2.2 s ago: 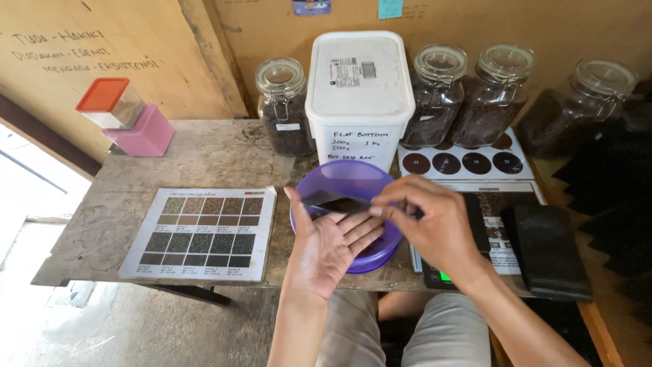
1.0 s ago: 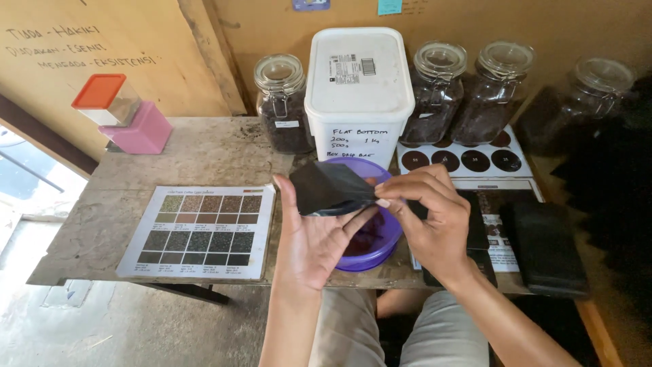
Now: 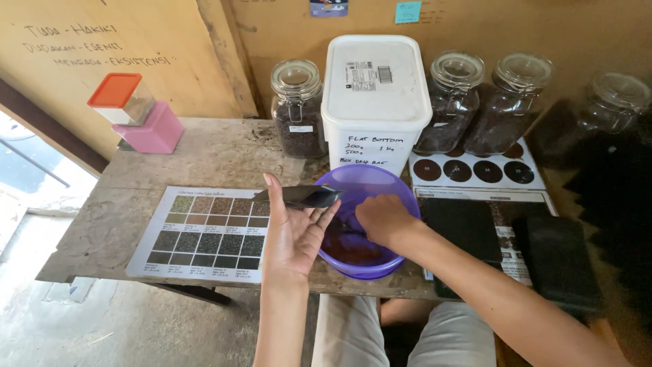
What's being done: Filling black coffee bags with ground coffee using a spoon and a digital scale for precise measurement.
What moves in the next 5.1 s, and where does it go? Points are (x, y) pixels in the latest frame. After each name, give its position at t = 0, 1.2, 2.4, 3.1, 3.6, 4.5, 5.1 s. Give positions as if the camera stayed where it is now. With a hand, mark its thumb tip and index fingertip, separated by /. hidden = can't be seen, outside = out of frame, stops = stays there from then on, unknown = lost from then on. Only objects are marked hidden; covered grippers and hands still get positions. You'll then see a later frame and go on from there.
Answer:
black coffee bag: (298, 197) (304, 210) (308, 213) (305, 211) (306, 214) (306, 215) (310, 211)
black spoon: (346, 227) (359, 212) (379, 215) (389, 230) (391, 213) (402, 225) (361, 217)
purple plastic bowl: (364, 221) (368, 233) (374, 238) stops
left hand: (264, 173)/(308, 178) (258, 188)/(317, 187) (266, 190)/(317, 192) (267, 193)/(318, 191) (268, 193)/(317, 192) (273, 195)/(315, 194) (276, 191)/(315, 185)
right hand: (373, 234)/(371, 223) (382, 218)/(389, 218) (385, 221)/(403, 226) (398, 234)/(416, 234) (397, 215)/(413, 219) (411, 220)/(425, 226) (370, 222)/(381, 221)

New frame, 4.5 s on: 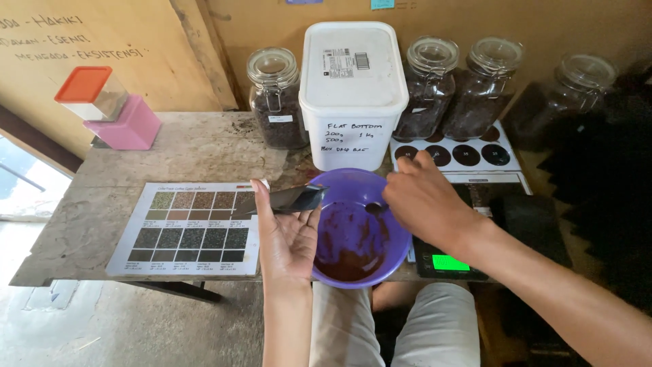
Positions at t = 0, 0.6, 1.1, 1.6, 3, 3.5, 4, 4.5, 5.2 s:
black coffee bag: (284, 201) (289, 197) (288, 187) (291, 171) (297, 193) (294, 202) (288, 194) (281, 188) (288, 190)
black spoon: (382, 208) (343, 203) (365, 206) (359, 186) (384, 208) (363, 248) (347, 241) (352, 214) (382, 189)
purple plastic bowl: (354, 227) (355, 227) (354, 218) (353, 206) (358, 217) (354, 222) (351, 217) (343, 213) (343, 213)
left hand: (249, 181)/(293, 179) (252, 177)/(293, 172) (250, 171)/(288, 167) (255, 145)/(296, 155) (257, 171)/(300, 176) (258, 187)/(295, 179) (251, 176)/(291, 181) (243, 167)/(284, 173) (296, 170)/(300, 169)
right hand: (391, 203)/(405, 208) (352, 207)/(362, 205) (383, 204)/(386, 204) (379, 184)/(375, 186) (398, 198)/(408, 209) (379, 240)/(386, 253) (357, 238)/(361, 242) (370, 217)/(369, 214) (408, 191)/(407, 190)

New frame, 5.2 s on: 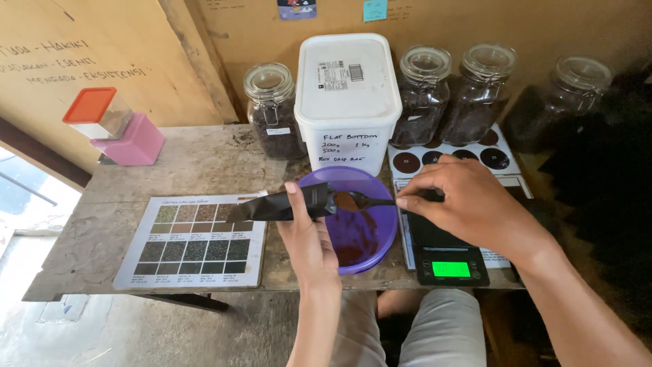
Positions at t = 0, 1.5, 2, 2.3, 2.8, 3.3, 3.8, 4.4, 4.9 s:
black coffee bag: (282, 206) (353, 213) (353, 195) (337, 185) (366, 183) (462, 200) (463, 206) (457, 200) (460, 200)
black spoon: (373, 202) (349, 244) stops
left hand: (288, 187)/(294, 184) (295, 193)/(372, 192) (322, 223)/(318, 216) (313, 219)/(312, 213) (343, 214)/(335, 209) (438, 196)/(432, 188) (433, 200)/(434, 199) (418, 212)/(420, 188) (306, 259)/(254, 235)
right hand: (399, 203)/(399, 202) (385, 208)/(381, 202) (399, 169)/(400, 167) (390, 199)/(388, 188) (396, 216)/(393, 209) (490, 203)/(486, 196) (483, 217)/(482, 211) (482, 217)/(482, 205) (479, 281)/(480, 260)

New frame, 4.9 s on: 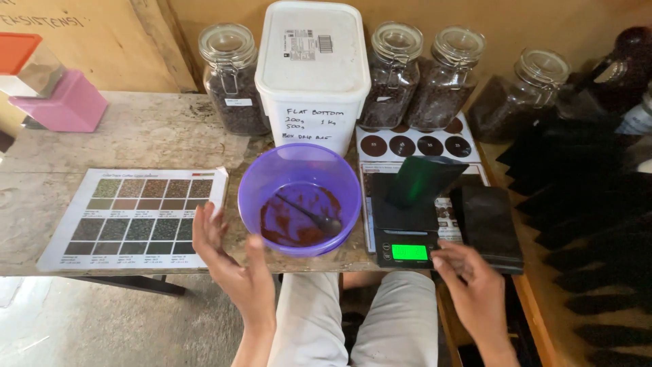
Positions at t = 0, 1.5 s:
left hand: (254, 237)/(198, 210) (315, 259)/(236, 219)
right hand: (435, 263)/(437, 242) (415, 277)/(459, 238)

